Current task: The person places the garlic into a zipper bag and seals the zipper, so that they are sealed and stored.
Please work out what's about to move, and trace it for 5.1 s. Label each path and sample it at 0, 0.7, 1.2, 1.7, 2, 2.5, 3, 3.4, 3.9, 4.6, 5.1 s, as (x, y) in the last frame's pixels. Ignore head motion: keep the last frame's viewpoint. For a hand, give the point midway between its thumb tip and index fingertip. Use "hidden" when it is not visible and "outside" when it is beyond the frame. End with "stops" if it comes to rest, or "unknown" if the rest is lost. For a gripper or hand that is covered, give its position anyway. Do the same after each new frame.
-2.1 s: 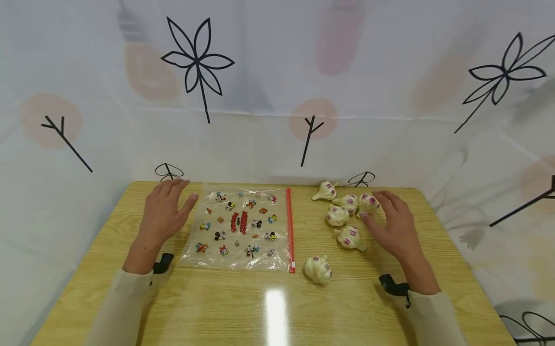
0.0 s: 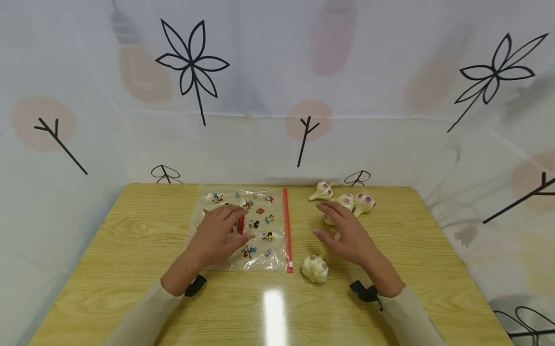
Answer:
left hand: (256, 225) (271, 242) (275, 251) (275, 255) (275, 257) unknown
right hand: (325, 219) (312, 230) (310, 236) (307, 237) (305, 237) stops

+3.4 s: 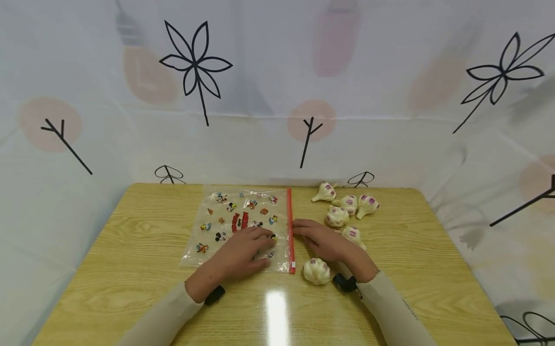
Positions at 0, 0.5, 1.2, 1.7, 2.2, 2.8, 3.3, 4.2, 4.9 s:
left hand: (281, 252) (296, 252) (304, 252) (298, 253) (295, 252) (281, 258) stops
right hand: (305, 236) (305, 236) (307, 236) (306, 236) (308, 234) (310, 234) (308, 234) (304, 238) (312, 262)

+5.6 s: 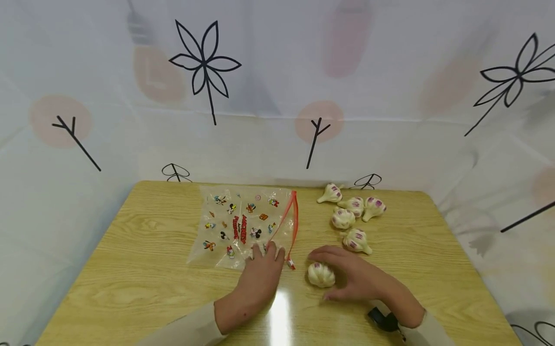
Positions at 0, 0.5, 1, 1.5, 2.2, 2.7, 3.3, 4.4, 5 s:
white garlic bulb with purple marks: (321, 275) (320, 274) (316, 264) (311, 256) (300, 238) (293, 230) (288, 224) (277, 220) (278, 219)
right hand: (323, 279) (327, 276) (323, 267) (318, 258) (308, 239) (301, 231) (296, 224) stops

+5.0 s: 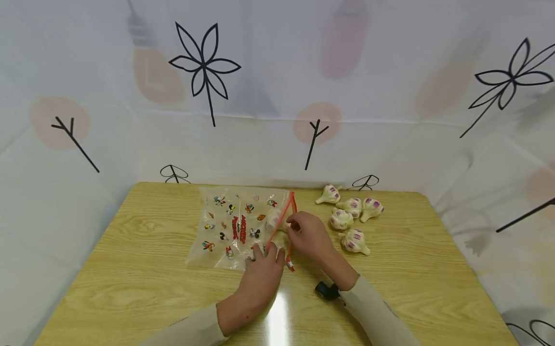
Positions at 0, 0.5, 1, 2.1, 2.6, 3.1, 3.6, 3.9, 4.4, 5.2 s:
right hand: (295, 227) (310, 234) (328, 236) (357, 231) (365, 239) (369, 246) (372, 254) (370, 252) (359, 248) (350, 246)

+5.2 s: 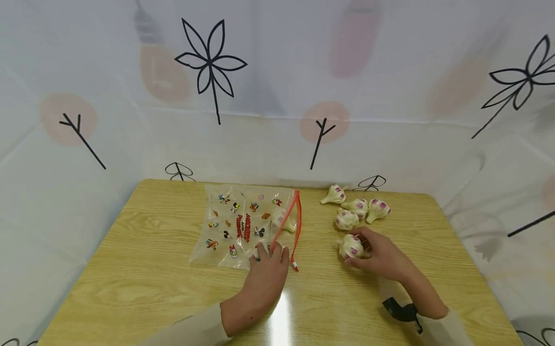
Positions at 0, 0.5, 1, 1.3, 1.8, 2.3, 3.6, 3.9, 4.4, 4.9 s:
white garlic bulb with purple marks: (351, 247) (334, 243) (320, 234) (310, 230) (304, 228) (298, 226) (277, 222) (275, 221) (273, 215) (272, 214)
right hand: (355, 248) (339, 244) (323, 235) (315, 232) (308, 231) (304, 227) (287, 222) (291, 224) stops

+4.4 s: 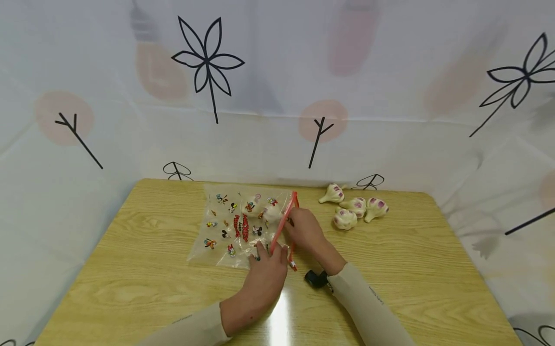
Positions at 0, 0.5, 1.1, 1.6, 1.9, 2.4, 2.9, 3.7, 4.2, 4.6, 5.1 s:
white garlic bulb with purple marks: (345, 219) (345, 219) (345, 219) (345, 219) (345, 219) (345, 219) (341, 221) (337, 228) (336, 232) (334, 234) (333, 237)
right hand: (292, 223) (293, 223) (303, 225) (321, 222) (333, 218) (352, 216) (355, 218) (348, 229) (345, 234) (340, 235) (338, 239)

